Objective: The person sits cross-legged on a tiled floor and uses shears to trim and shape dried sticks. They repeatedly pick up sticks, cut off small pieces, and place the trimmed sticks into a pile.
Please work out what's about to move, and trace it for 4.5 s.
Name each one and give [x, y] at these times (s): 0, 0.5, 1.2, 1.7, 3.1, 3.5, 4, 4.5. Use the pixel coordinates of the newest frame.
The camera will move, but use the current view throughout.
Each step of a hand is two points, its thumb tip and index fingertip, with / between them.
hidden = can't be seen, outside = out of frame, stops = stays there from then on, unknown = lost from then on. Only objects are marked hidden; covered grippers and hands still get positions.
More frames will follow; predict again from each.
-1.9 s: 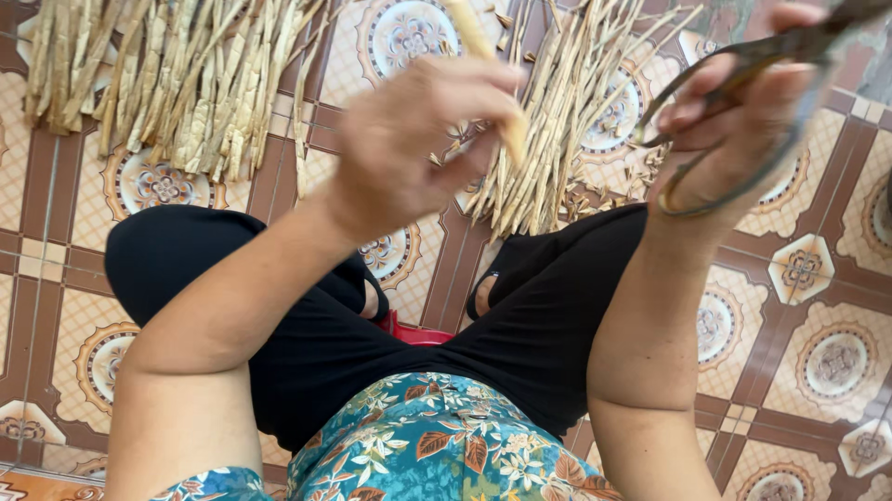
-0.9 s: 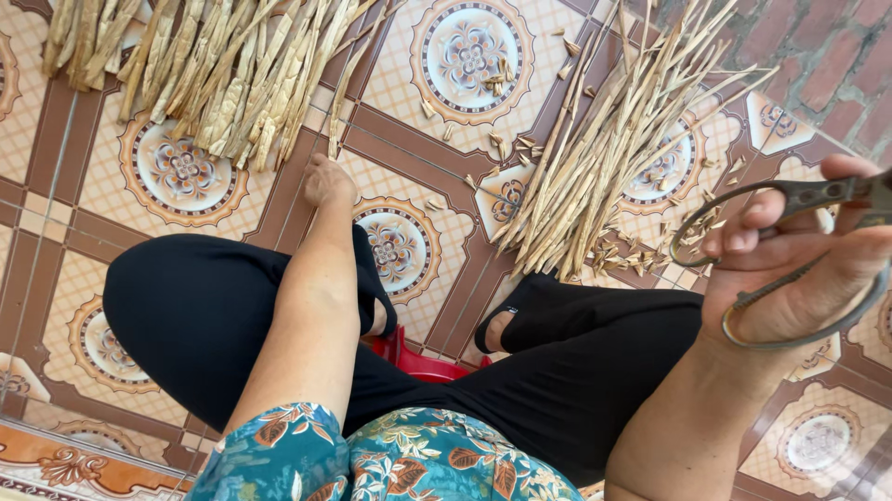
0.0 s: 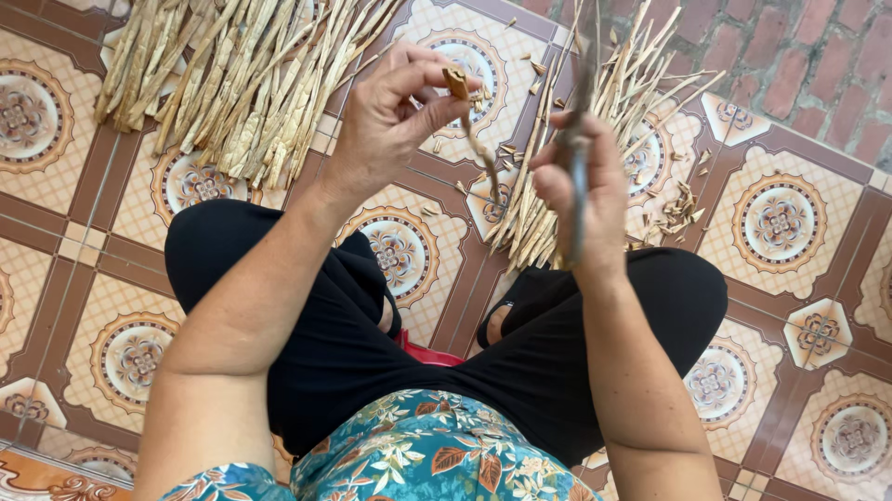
large metal shears: [578, 139] [500, 166] [501, 166] [556, 129] [662, 51] [655, 53] [635, 101] [541, 139]
dried stick: [471, 132] [468, 190] [473, 198] [445, 83] hidden hidden hidden hidden
dried stick: hidden hidden hidden hidden hidden [366, 45] outside [482, 130]
left hand: [469, 104]/[477, 84] [469, 134]/[469, 131] [471, 133]/[471, 134] [456, 84]/[448, 75] [323, 152]/[313, 146] [372, 86]/[354, 69] outside [495, 113]/[489, 101]
right hand: [535, 168]/[554, 120] [456, 213]/[496, 138] [464, 218]/[494, 149] [557, 161]/[535, 128] [659, 80]/[638, 78] [644, 82]/[629, 71] [612, 123]/[611, 92] [498, 184]/[535, 105]

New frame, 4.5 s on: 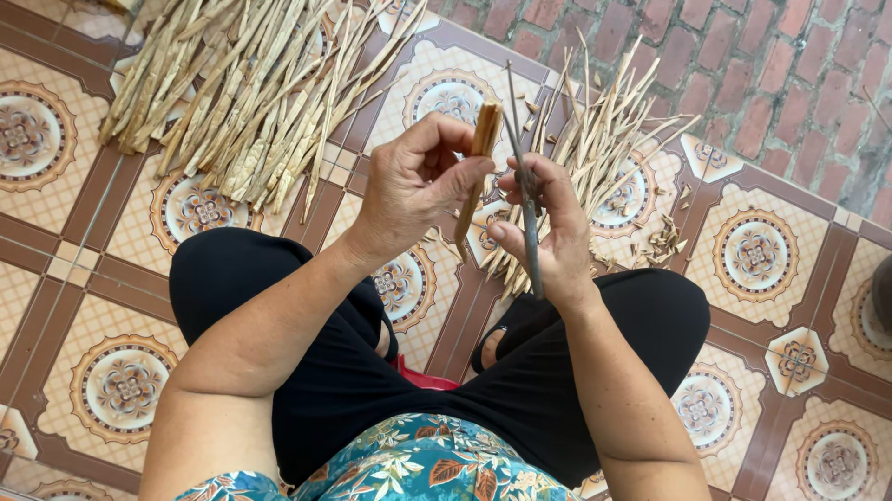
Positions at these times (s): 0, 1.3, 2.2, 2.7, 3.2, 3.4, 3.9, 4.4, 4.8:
large metal shears: [527, 188] [518, 198] [511, 173] [776, 145] [755, 133] [720, 129] [717, 108] [664, 112] [547, 180]
dried stick: [474, 181] [494, 234] [450, 205] [545, 115] hidden hidden hidden hidden hidden
dried stick: [323, 132] [323, 132] [323, 132] [323, 132] [323, 132] [323, 132] [327, 113] [427, 32] [467, 129]
left hand: [485, 167]/[480, 156] [497, 180]/[490, 174] [458, 130]/[455, 114] [547, 134]/[554, 128] [480, 226]/[490, 214] [382, 165]/[379, 156] [335, 182]/[330, 181] [433, 57]/[442, 35] [478, 110]/[485, 90]
right hand: [489, 228]/[521, 157] [474, 243]/[512, 170] [511, 197]/[489, 173] [798, 167]/[767, 122] [781, 150]/[737, 128] [748, 146]/[706, 131] [730, 139]/[688, 128] [654, 139]/[629, 120] [506, 201]/[534, 140]

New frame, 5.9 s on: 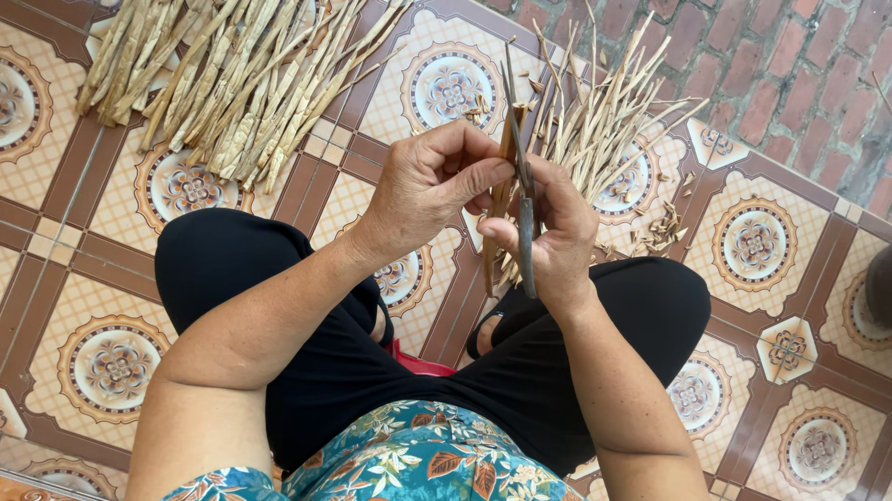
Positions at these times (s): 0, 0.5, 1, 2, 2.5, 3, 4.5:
large metal shears: [524, 188] [554, 156] [810, 150] [692, 135] [632, 116] [604, 101] [654, 138]
dried stick: [499, 195] [478, 173] [571, 136] hidden hidden hidden hidden
bunch of flat dried stalks: [223, 84] [223, 84] [223, 84] [229, 82] [252, 97] hidden [361, 109]
left hand: [502, 171]/[504, 169] [494, 144]/[493, 138] [560, 228]/[572, 220] [163, 95]/[112, 58] [162, 71]/[135, 77] unknown
right hand: [478, 227]/[515, 157] [521, 198]/[540, 147] [806, 176]/[772, 134] [698, 153]/[687, 144] [616, 123]/[626, 129] [583, 114]/[599, 115] [628, 156]/[629, 135]

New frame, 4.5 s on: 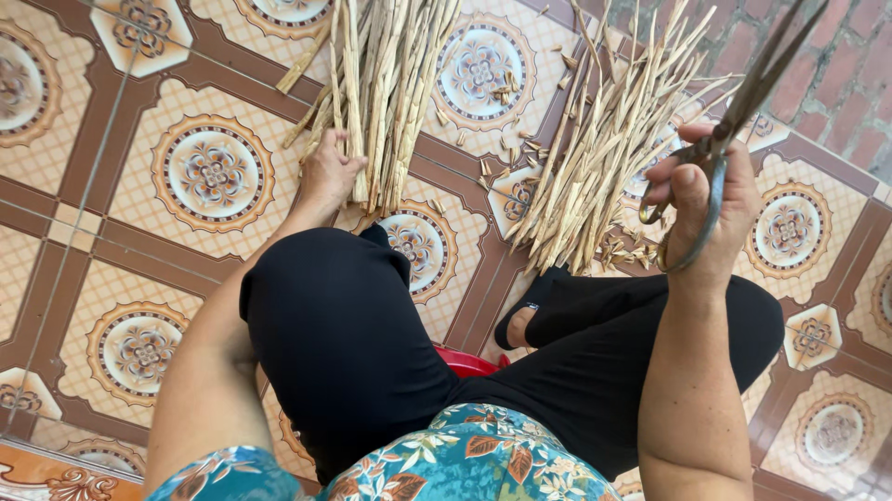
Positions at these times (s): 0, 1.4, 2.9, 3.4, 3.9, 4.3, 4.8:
large metal shears: [716, 146] [728, 198] [605, 204] [604, 206] [598, 199] [682, 186] outside
bunch of flat dried stalks: [379, 90] [481, 155] stops
dried stick: hidden [529, 221] [549, 215] [552, 217] [542, 210] [517, 125] [649, 142]
left hand: [365, 159]/[351, 145] [607, 220]/[618, 193] [585, 190]/[578, 177] [589, 194]/[586, 187] [571, 176]/[574, 165] [528, 108]/[536, 110] [617, 250]/[627, 245]
right hand: [687, 168]/[685, 139] [638, 214]/[695, 175] [540, 244]/[610, 184] [540, 247]/[606, 186] [548, 235]/[595, 186] [639, 191]/[649, 166] [860, 298]/[882, 287]

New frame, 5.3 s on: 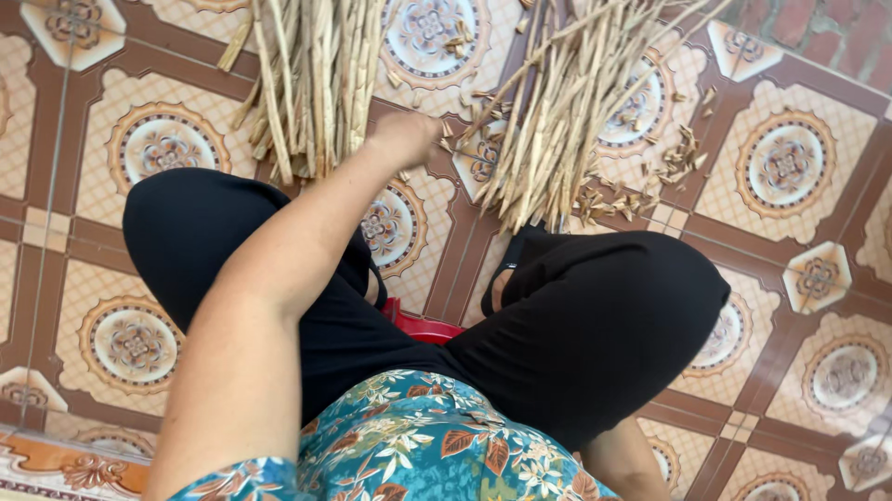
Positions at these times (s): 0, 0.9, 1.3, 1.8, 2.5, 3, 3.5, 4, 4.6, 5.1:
large metal shears: hidden hidden hidden [691, 181] [381, 60] [460, 36] [558, 37] [561, 65] [482, 108] [470, 113]
dried stick: hidden hidden hidden hidden hidden [346, 78] [369, 39] [463, 90] [422, 78] [438, 104]
left hand: [425, 148]/[432, 135] [327, 133]/[323, 137] [346, 131]/[326, 118] [352, 129]/[336, 124] [367, 117]/[347, 102] [346, 104]/[342, 93] [372, 45]/[376, 23] [465, 116]/[467, 86] [422, 101]/[421, 67] [425, 99]/[431, 78]
right hand: [600, 264]/[610, 261] [593, 263]/[602, 261] [590, 266]/[599, 264] [658, 175]/[674, 159] [411, 64]/[406, 41] [473, 86]/[483, 40] [512, 61]/[537, 14] [479, 115]/[520, 44] [435, 179]/[480, 71] [421, 173]/[469, 80]

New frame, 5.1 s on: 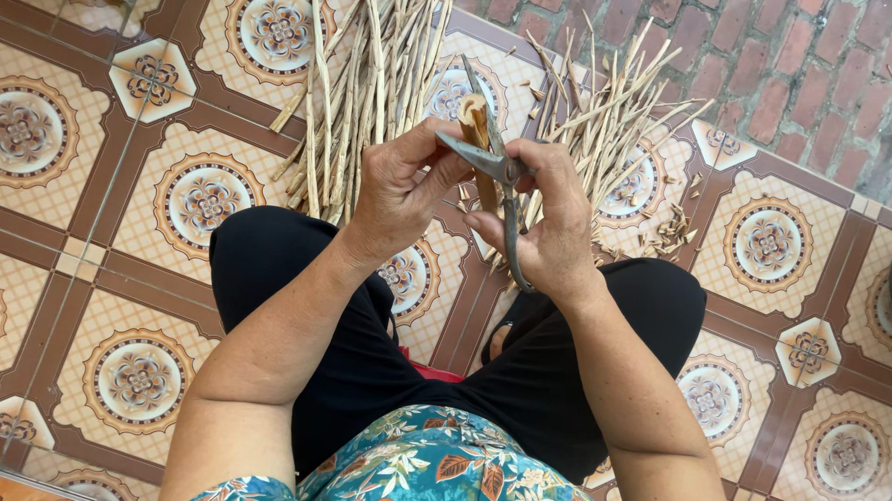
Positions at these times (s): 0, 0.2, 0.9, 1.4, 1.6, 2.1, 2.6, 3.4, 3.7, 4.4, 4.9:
large metal shears: [507, 173] [504, 173] [495, 173] [495, 177] [493, 177] [541, 133] [760, 102] [702, 88] [694, 77] [649, 110] [572, 147]
dried stick: [482, 164] [481, 168] [472, 171] [470, 173] [466, 173] [380, 120] [551, 126] hidden hidden hidden hidden
dried stick: hidden hidden hidden hidden hidden hidden [407, 132] [407, 132] [410, 130] [501, 107] [490, 167]
left hand: [472, 160]/[478, 145] [471, 159]/[479, 135] [466, 159]/[477, 134] [464, 157]/[466, 157] [460, 157]/[462, 159] [354, 96]/[360, 90] [561, 210]/[567, 203] [388, 196]/[382, 195] [393, 204]/[391, 206] [505, 127]/[518, 94] [491, 155]/[501, 140]
right hand: [463, 219]/[508, 148] [461, 216]/[506, 153] [457, 221]/[500, 164] [457, 218]/[489, 160] [459, 216]/[488, 164] [536, 149]/[520, 142] [782, 112]/[730, 104] [686, 97]/[670, 95] [675, 90]/[661, 84] [614, 126]/[611, 107] [511, 179]/[545, 132]

